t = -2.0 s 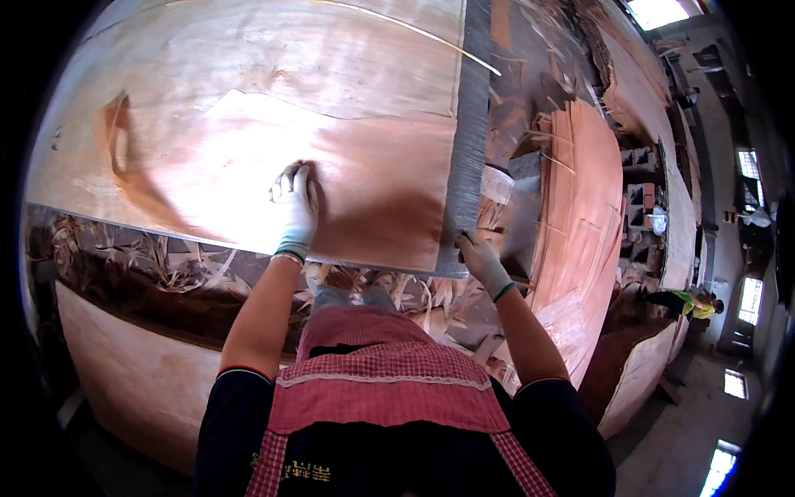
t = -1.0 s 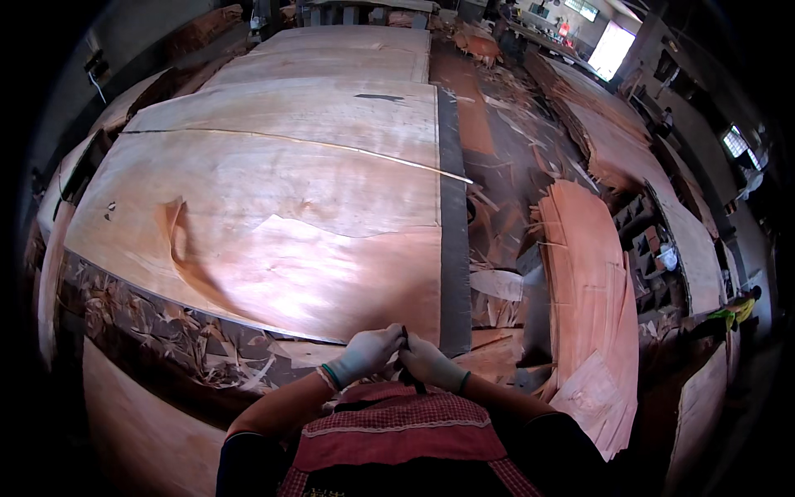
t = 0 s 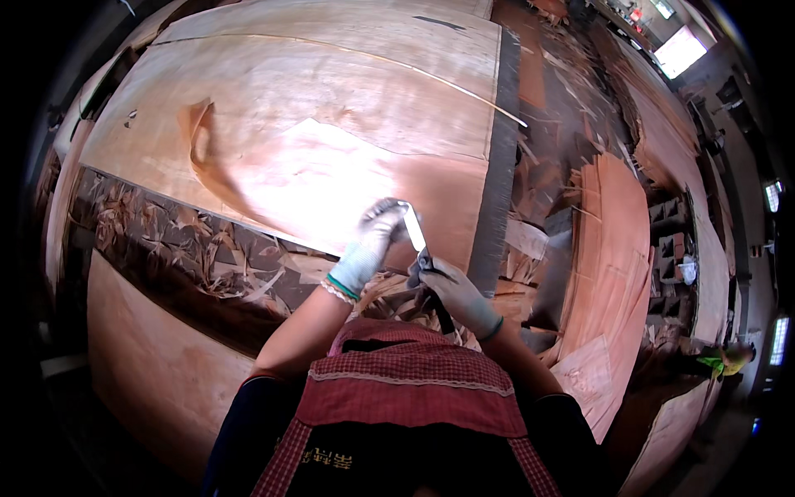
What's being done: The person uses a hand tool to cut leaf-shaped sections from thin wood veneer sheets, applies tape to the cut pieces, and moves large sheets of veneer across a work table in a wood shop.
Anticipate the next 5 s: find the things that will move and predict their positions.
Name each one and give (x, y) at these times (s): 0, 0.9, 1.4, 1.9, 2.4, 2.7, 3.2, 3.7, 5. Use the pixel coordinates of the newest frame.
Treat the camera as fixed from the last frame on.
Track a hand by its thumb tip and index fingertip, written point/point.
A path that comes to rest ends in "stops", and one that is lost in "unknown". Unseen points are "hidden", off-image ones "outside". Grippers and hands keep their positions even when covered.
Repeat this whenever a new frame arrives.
black-handled cutting knife: (434, 292) (459, 273) (456, 285) (499, 281) (455, 277) (451, 246) (450, 269) (451, 269) (433, 292)
silver knife blade: (414, 227) (410, 244) (405, 257) (412, 247) (423, 205) (443, 213) (437, 200) (441, 207) hidden
left hand: (403, 210)/(409, 209) (422, 251)/(424, 253) (418, 271)/(417, 274) (427, 256)/(434, 253) (426, 196)/(432, 187) (447, 209)/(448, 196) (433, 191)/(428, 181) (440, 198)/(434, 183) (442, 251)/(441, 253)
right hand: (423, 268)/(413, 268) (443, 256)/(438, 269) (438, 269)/(435, 282) (495, 278)/(492, 279) (452, 266)/(447, 264) (435, 245)/(435, 251) (454, 253)/(437, 248) (452, 251)/(438, 250) (435, 280)/(442, 264)

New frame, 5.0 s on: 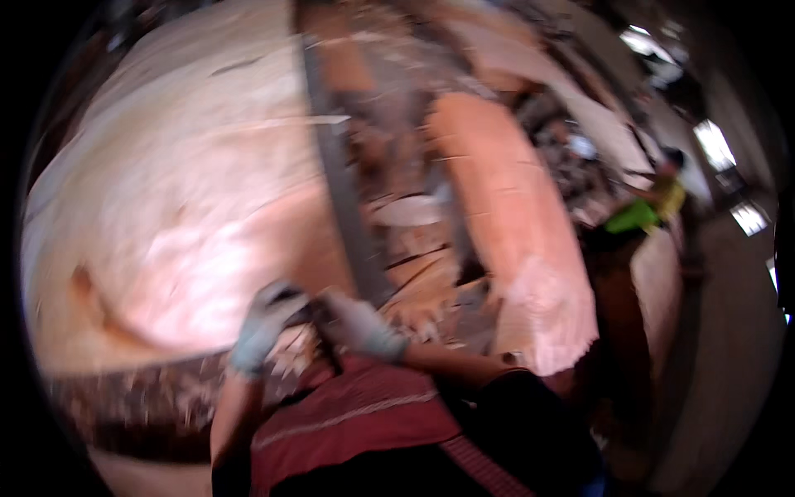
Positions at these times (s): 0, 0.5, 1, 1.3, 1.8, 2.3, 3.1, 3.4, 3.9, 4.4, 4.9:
black-handled cutting knife: (323, 335) (322, 334) (347, 330) (359, 323) (333, 321) (327, 280) (426, 129) (379, 98) (337, 37) outside outside
pink wood veneer sheet: (224, 273) (224, 273) (224, 273) (224, 273) (224, 273) (220, 295) (278, 142) (294, 110) (280, 66) (280, 44) outside
left hand: (304, 299)/(306, 299) (307, 295)/(308, 298) (329, 292)/(329, 293) (340, 284)/(338, 283) (308, 289)/(309, 286) (194, 350)/(187, 364) (197, 81)/(203, 90) (221, 49)/(221, 56) (234, 55)/(222, 56) (294, 72)/(292, 81) (212, 4)/(206, 6)
right hand: (321, 323)/(319, 305) (315, 310)/(321, 303) (336, 304)/(334, 298) (348, 307)/(357, 301) (314, 301)/(321, 291) (312, 284)/(304, 283) (425, 144)/(412, 120) (378, 103)/(372, 89) (337, 41)/(337, 44) outside/(313, 2) outside

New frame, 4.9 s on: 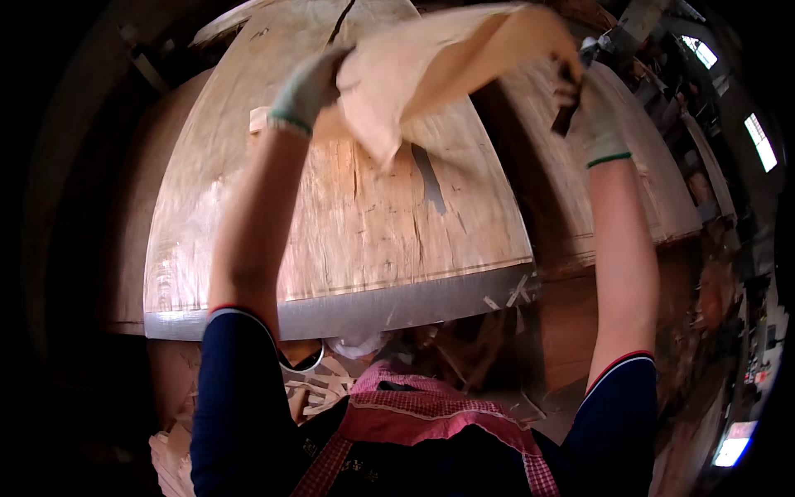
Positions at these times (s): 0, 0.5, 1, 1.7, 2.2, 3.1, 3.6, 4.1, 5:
black-handled cutting knife: (573, 93) (582, 205) (505, 254) (507, 234) (461, 241) (577, 201) (447, 151) (399, 165) (385, 195)
pink wood veneer sheet: (435, 62) (479, 138) (430, 192) (429, 181) (429, 179) (432, 172) (424, 177) (419, 199) (430, 199)
left hand: (363, 52)/(374, 47) (413, 106)/(415, 100) (389, 200)/(381, 186) (393, 189)/(398, 173) (422, 202)/(417, 183) (426, 195)/(405, 191) (433, 183)/(413, 185) (363, 284)/(352, 297) (370, 296)/(358, 314)
right hand: (579, 64)/(566, 65) (567, 194)/(565, 193) (496, 259)/(502, 262) (494, 236)/(498, 237) (457, 239)/(458, 242) (574, 205)/(571, 211) (454, 151)/(450, 146) (406, 165)/(405, 159) (384, 193)/(381, 190)

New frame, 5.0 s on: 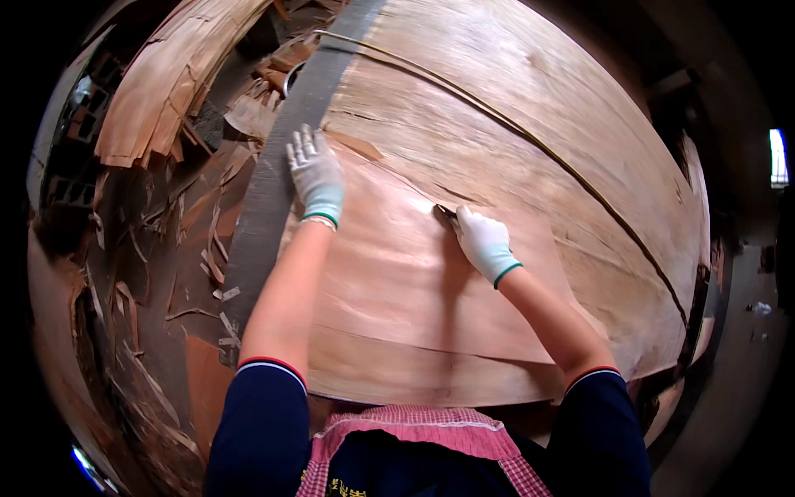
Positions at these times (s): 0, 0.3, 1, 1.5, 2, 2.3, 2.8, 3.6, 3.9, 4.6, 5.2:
black-handled cutting knife: (450, 217) (457, 224) (473, 343) (391, 313) (330, 307) (357, 317) (455, 342) (573, 361) (632, 371) (584, 401) (558, 337)
pink wood veneer sheet: (422, 273) (442, 279) (449, 269) (404, 277) (397, 265) (418, 261) (463, 287) (456, 284) (453, 282) (457, 286) (463, 284)
wide curled veneer offcut: hidden hidden hidden hidden hidden hidden hidden (552, 283) (574, 290) (537, 446) hidden
narrow tapered veneer offcut: hidden hidden hidden hidden hidden hidden hidden (506, 349) (567, 375) (599, 370) (605, 363)
left hand: (330, 151)/(316, 129) (422, 213)/(421, 189) (427, 211)/(424, 183) (281, 286)/(281, 278) (281, 285)/(284, 276) (333, 279)/(338, 260) (431, 302)/(438, 275) unknown
right hand: (453, 216)/(459, 215) (474, 228)/(475, 229) (473, 352)/(479, 339) (397, 318)/(407, 315) (337, 311)/(343, 305) (372, 323)/(379, 318) (479, 346)/(480, 342) (580, 365)/(583, 360) (636, 372)/(643, 368) (584, 398)/(584, 398) (549, 342)/(548, 347)

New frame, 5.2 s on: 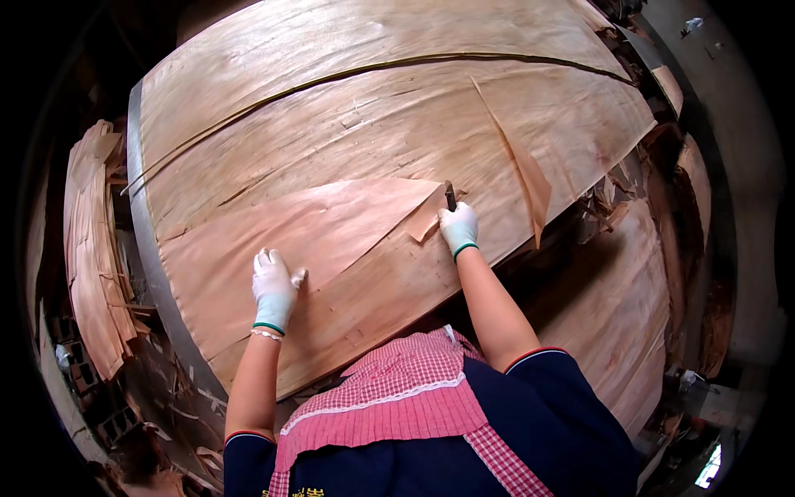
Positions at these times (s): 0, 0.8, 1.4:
black-handled cutting knife: (450, 199) (426, 160) (532, 234)
small veneer scrap: (424, 222) (467, 241) (513, 262)
right hand: (442, 211)/(452, 214) (430, 175)/(433, 163) (516, 234)/(513, 228)

